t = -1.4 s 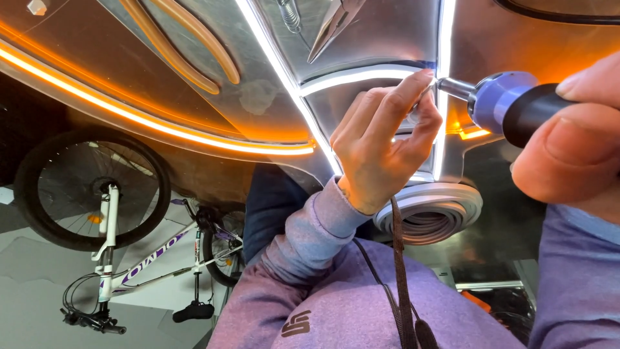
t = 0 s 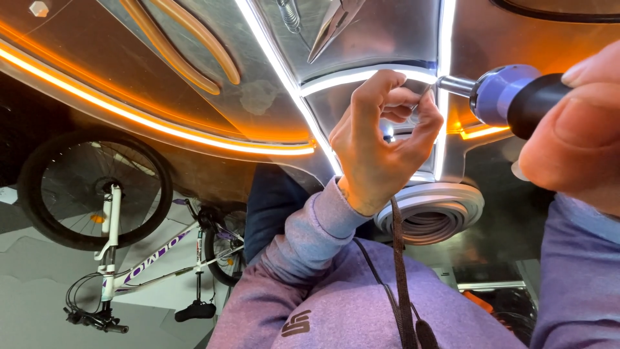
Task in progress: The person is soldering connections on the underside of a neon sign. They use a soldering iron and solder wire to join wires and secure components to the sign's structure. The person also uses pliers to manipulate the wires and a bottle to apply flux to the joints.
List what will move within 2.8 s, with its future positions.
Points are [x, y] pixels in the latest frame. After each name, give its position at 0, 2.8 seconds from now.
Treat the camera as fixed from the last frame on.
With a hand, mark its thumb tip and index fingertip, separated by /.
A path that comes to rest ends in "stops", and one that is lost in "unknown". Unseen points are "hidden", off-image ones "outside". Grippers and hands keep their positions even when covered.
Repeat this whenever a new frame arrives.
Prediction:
blue and black soldering iron: [513, 99] [554, 190]
left hand: [427, 100]/[399, 76] [444, 91]/[436, 61]
right hand: [523, 120]/[548, 125] [577, 206]/outside

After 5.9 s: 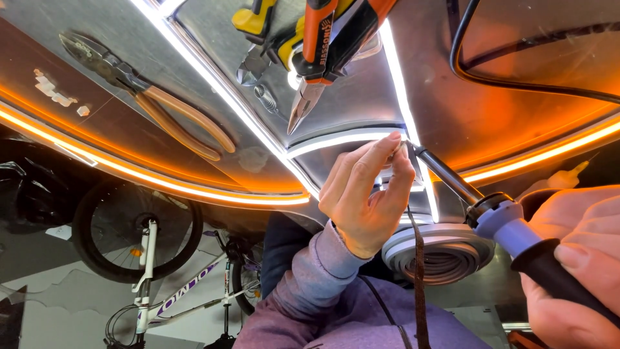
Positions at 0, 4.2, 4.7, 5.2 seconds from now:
left hand: [400, 152]/[392, 134] [458, 170]/[453, 156] [457, 168]/[453, 159] [472, 239]/[479, 239]

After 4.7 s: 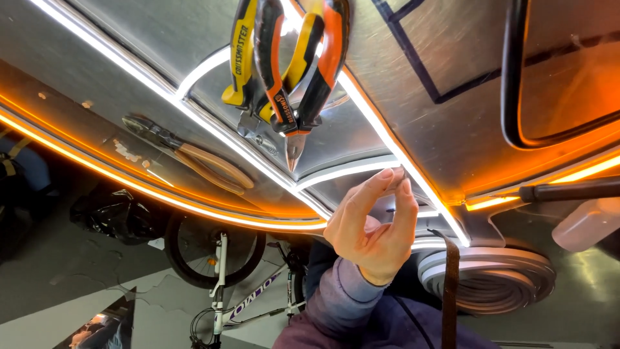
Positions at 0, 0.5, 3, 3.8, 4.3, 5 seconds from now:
left hand: [404, 176]/[392, 168] [386, 247]/[377, 247] outside outside outside outside

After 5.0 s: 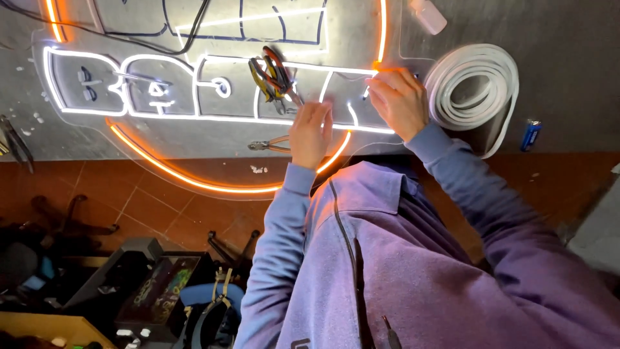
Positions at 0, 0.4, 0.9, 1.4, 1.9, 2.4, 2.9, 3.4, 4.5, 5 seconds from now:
left hand: [328, 113]/[331, 108] [338, 82]/[337, 66] [340, 79]/[336, 68] [335, 80]/[327, 68] [335, 80]/[331, 71] [314, 99]/[303, 82] [320, 125]/[319, 118] [339, 104]/[337, 83] [329, 100]/[334, 82] [289, 112]/[280, 120]
right hand: [368, 87]/[369, 85] [358, 82]/[360, 74] [358, 79]/[361, 71] [352, 79]/[361, 76] [351, 79]/[360, 79] [350, 79]/[360, 79] [344, 82]/[353, 78] [347, 84]/[354, 81] [355, 94]/[349, 88] [295, 92]/[290, 73]

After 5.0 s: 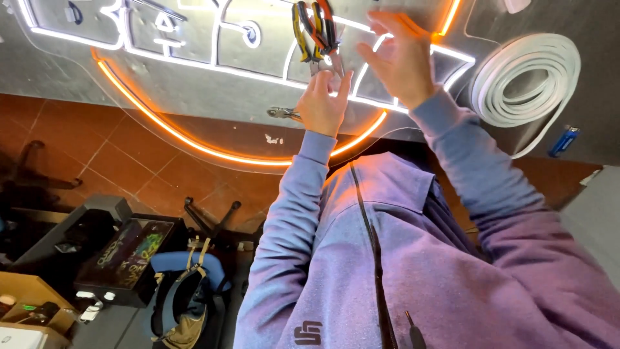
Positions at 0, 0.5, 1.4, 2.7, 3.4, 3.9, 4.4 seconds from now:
orange and black needle-nose pliers: [325, 34] [354, 28] [484, 34] [466, 60] [481, 48] [474, 43] [463, 37]
left hand: [346, 74]/[332, 81] [358, 77]/[353, 76] [418, 14]/[420, 5] [436, 14]/outside [433, 16]/outside [433, 14]/outside [429, 17]/outside
right hand: [366, 47]/[368, 21] [352, 34]/[357, 3] outside [470, 27]/[491, 23] [505, 28]/[500, 37] [500, 23]/outside [484, 16]/[486, 15]

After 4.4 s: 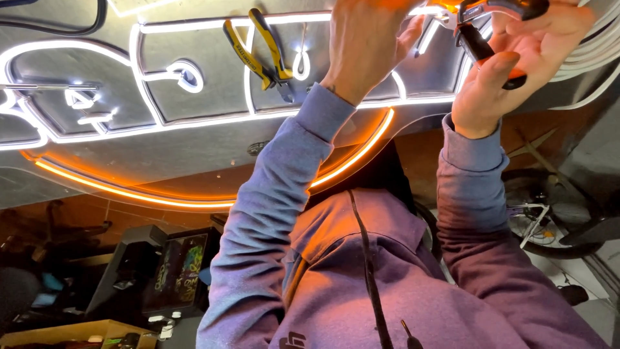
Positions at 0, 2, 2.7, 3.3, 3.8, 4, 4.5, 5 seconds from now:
orange and black needle-nose pliers: [480, 21] [445, 25] [448, 25] [448, 28] [450, 30] [439, 51] [470, 71] [529, 102]
left hand: [417, 15]/outside [368, 24]/outside [371, 34]/[375, 5] [367, 24]/outside [360, 53]/[364, 26] [346, 56]/[359, 29] [341, 122]/[343, 106] [360, 156]/[356, 142]
right hand: [516, 56]/[518, 27] [484, 40]/[499, 17] [486, 37]/[502, 11] [486, 40]/[516, 6] [487, 26]/[501, 8] [470, 49]/[482, 38] [486, 60]/[513, 57] [534, 77]/[581, 79]

